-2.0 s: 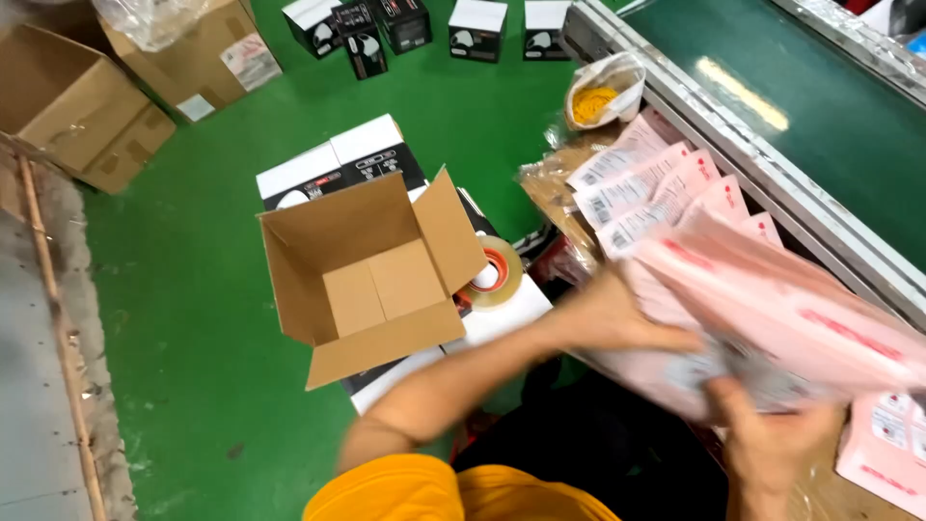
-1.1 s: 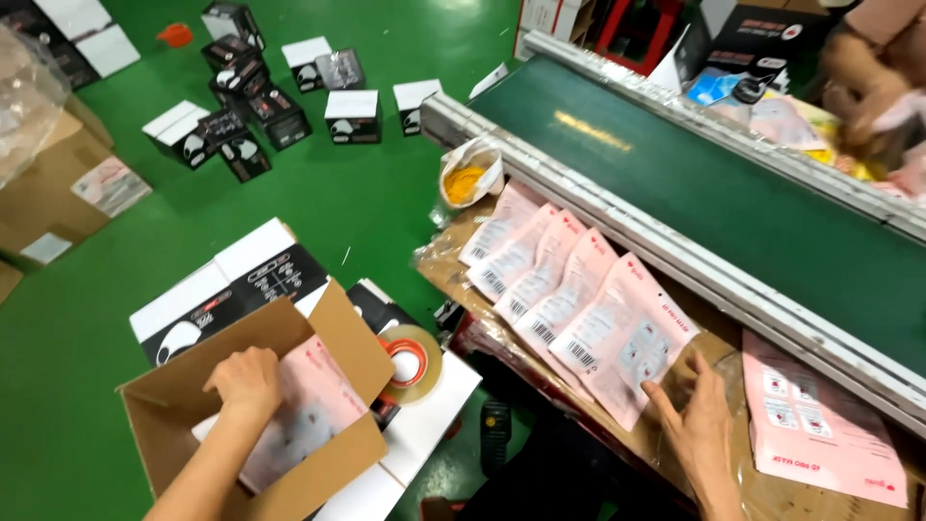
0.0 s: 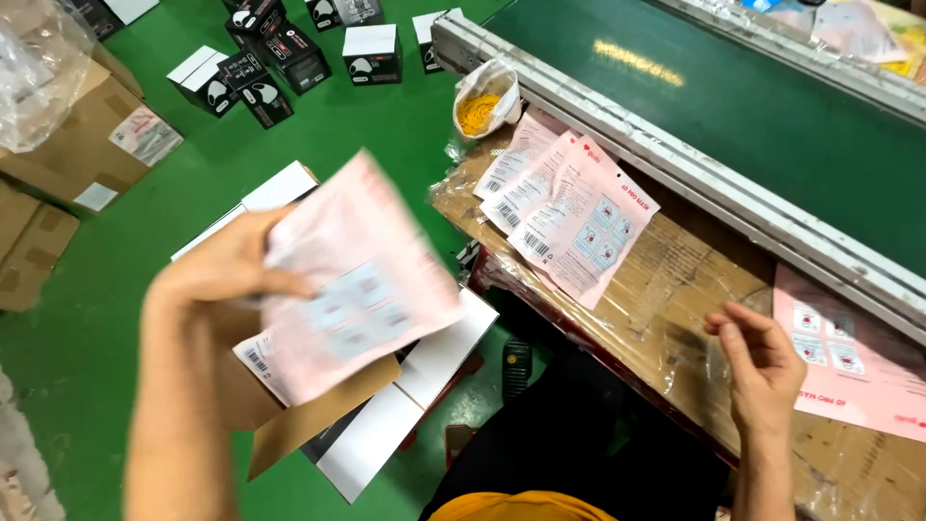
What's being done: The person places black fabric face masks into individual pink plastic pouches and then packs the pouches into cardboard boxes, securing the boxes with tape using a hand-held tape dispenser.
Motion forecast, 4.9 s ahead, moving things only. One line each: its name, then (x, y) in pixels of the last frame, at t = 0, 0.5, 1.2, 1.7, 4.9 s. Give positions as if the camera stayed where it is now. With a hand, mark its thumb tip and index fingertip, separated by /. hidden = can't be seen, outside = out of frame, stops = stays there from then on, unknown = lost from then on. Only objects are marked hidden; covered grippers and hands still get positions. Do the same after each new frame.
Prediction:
stack of filled pink pouches: (354, 282) (317, 338) (319, 327) (319, 327) hidden
stack of filled pink pouches: (572, 210) (572, 210) (578, 216) (645, 282) hidden
left hand: (311, 300)/(330, 236) (311, 301)/(299, 292) (587, 216)/(517, 155) (598, 323)/(578, 200) (837, 388)/(906, 245)
right hand: (729, 326)/(735, 305) (631, 323)/(655, 292) (588, 246)/(646, 218) (655, 329)/(777, 248) outside

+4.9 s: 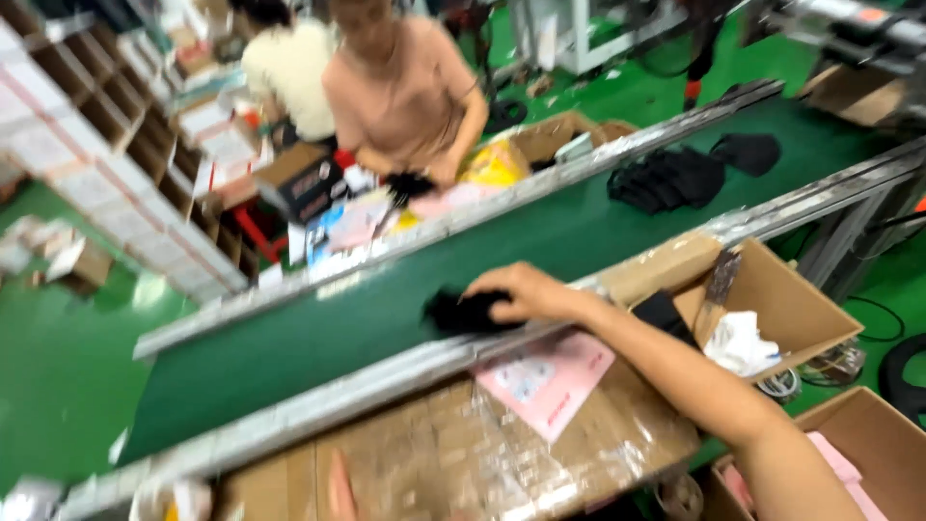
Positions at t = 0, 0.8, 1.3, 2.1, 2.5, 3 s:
bundle of black masks: (470, 311) outside outside (630, 412) (603, 453) (596, 487)
pink plastic pouch: (543, 379) (543, 379) (543, 379) (530, 420) (575, 464) outside
left hand: outside/(348, 478) outside/(404, 504) outside/(549, 495) (575, 422)/(574, 422) (582, 458)/(551, 392) (586, 509)/(575, 467)
right hand: (495, 315)/(470, 295) outside/(460, 506) outside/(536, 463) (622, 436)/(623, 419) (618, 467)/(586, 421) (623, 512)/(604, 478)

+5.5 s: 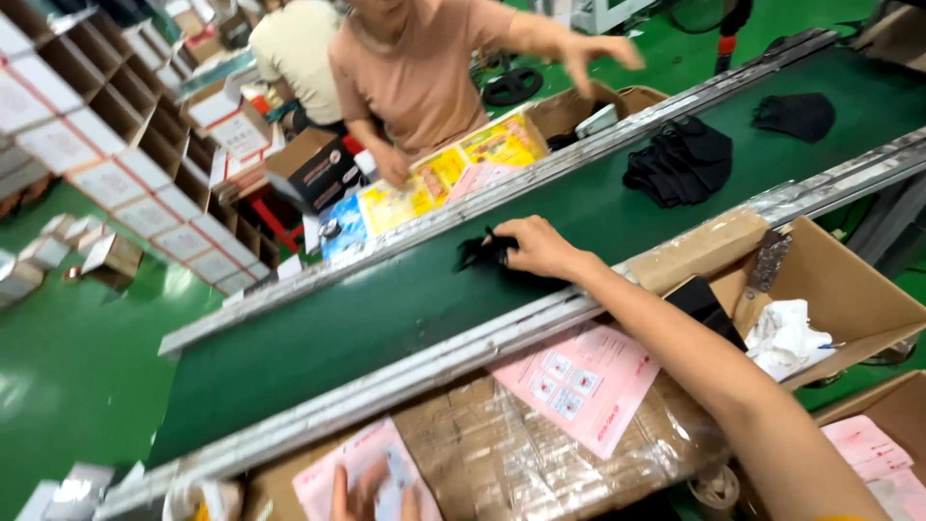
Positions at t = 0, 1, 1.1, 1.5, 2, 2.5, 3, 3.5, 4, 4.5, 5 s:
bundle of black masks: (495, 253) (523, 504) (521, 518) outside outside outside outside (678, 454) (724, 421) (623, 429) (605, 466)
pink plastic pouch: (579, 384) (579, 384) (579, 384) (579, 384) (579, 384) (579, 384) (579, 384) (579, 384) (581, 385) (610, 449) (617, 501)
right hand: (507, 254)/(497, 241) outside/(529, 467) outside/(531, 472) (560, 508)/(545, 469) (532, 481)/(521, 450) outside/(520, 444) outside/(510, 465) (675, 478)/(677, 441) (713, 447)/(719, 405) (675, 444)/(640, 392) (634, 488)/(609, 457)

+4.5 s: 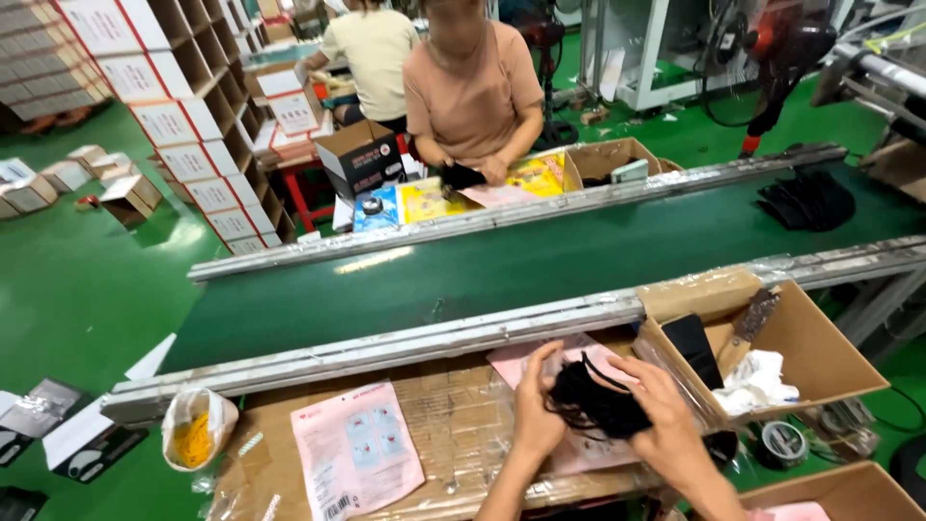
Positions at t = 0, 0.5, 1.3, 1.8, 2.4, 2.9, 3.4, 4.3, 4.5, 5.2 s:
bundle of black masks: (596, 401) (574, 441) hidden hidden hidden hidden hidden hidden hidden hidden
pink plastic pouch: (579, 434) (571, 494) (559, 513) (529, 503) (460, 487) (417, 468) (373, 448) stops
bundle of black masks: (807, 201) (807, 201) (807, 201) (807, 201) (807, 201) (807, 201) (578, 231) (515, 469) (491, 459) (519, 433)
left hand: (578, 395)/(566, 343) (542, 424)/(533, 411) outside/(517, 490) (504, 477)/(501, 468) (420, 438)/(437, 440) unknown
right hand: (637, 424)/(616, 373) (594, 465)/(577, 438) (570, 497)/(557, 490) (525, 470)/(529, 461) (488, 439)/(501, 429) (568, 249)/(596, 174) (582, 248)/(567, 230) (521, 488)/(520, 450) (528, 479)/(524, 449) (550, 424)/(549, 401)

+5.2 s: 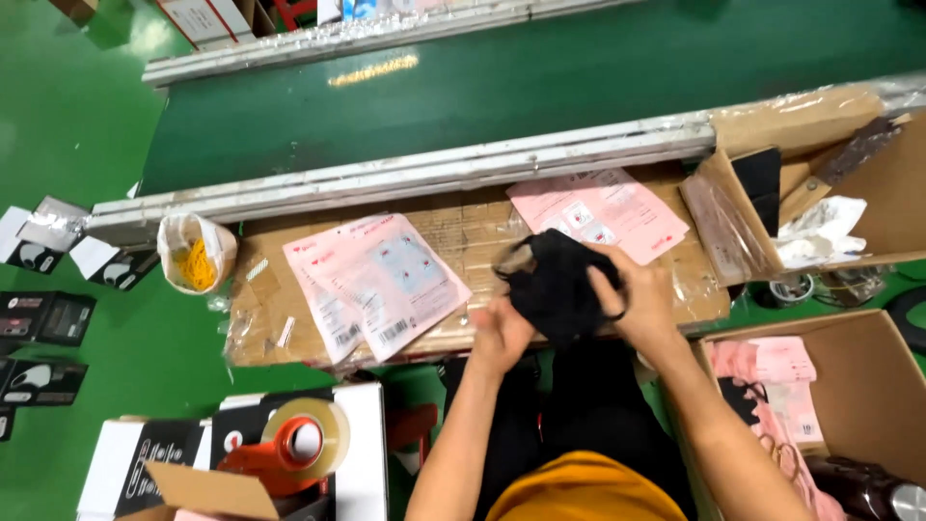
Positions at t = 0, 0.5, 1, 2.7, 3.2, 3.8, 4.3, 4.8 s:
pink plastic pouch: (394, 284) (394, 284) (394, 284) (394, 284) (394, 284) (394, 284) (394, 284) (274, 258)
bundle of black masks: (558, 285) (549, 311) (722, 269) hidden hidden hidden hidden hidden
pink plastic pouch: (600, 214) (600, 214) (585, 225) (561, 295) (552, 297) (598, 304) (407, 266) (313, 304)
left hand: (485, 309)/(524, 270) (550, 337)/(549, 295) (636, 249)/(631, 237) (593, 311)/(574, 252) (559, 270)/(549, 250) (583, 299)/(576, 286) (353, 234)/(346, 233) (348, 306)/(228, 309)
right hand: (590, 275)/(592, 251) (554, 334)/(554, 273) (689, 283)/(705, 267) unknown

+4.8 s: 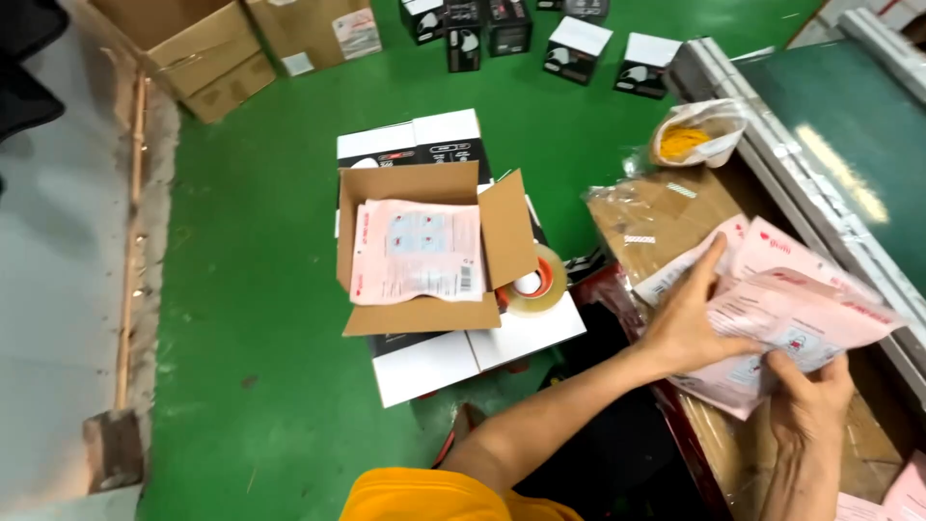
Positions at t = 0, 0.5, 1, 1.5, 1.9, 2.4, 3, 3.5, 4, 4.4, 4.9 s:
pink plastic pouch: (781, 253) (445, 127) hidden hidden hidden hidden hidden hidden hidden hidden hidden
pink plastic pouch: (781, 330) (423, 181) (386, 167) (407, 187) (427, 180) (388, 107) (388, 107) (388, 107) hidden hidden hidden
black-and-white printed cardboard box: (427, 252) (427, 252) (427, 252) (419, 209) (431, 229) (410, 229) (410, 212) (416, 200) (423, 225) (427, 225) (436, 233)
orange tape dispenser: (530, 281) (530, 281) (530, 281) (530, 281) (530, 281) (530, 281) (530, 281) (530, 281) (530, 281) (528, 251) (558, 228)
left hand: (761, 353)/(716, 232) (447, 214)/(468, 156) (433, 223)/(445, 158) (350, 226)/(349, 180) (427, 264)/(416, 204) (421, 266)/(427, 215) (378, 332)/(419, 239) (406, 242)/(369, 215) (385, 228)/(359, 205) (372, 218)/(359, 199) (403, 212)/(387, 187)
right hand: (765, 351)/(795, 324) (493, 269)/(508, 235) (439, 255)/(443, 209) (388, 260)/(387, 209) (421, 220)/(410, 195) (461, 219)/(456, 209) (414, 228)/(399, 206) (415, 176)/(414, 128) (477, 225)/(480, 193) (504, 283)/(520, 252) (580, 249)/(577, 237)

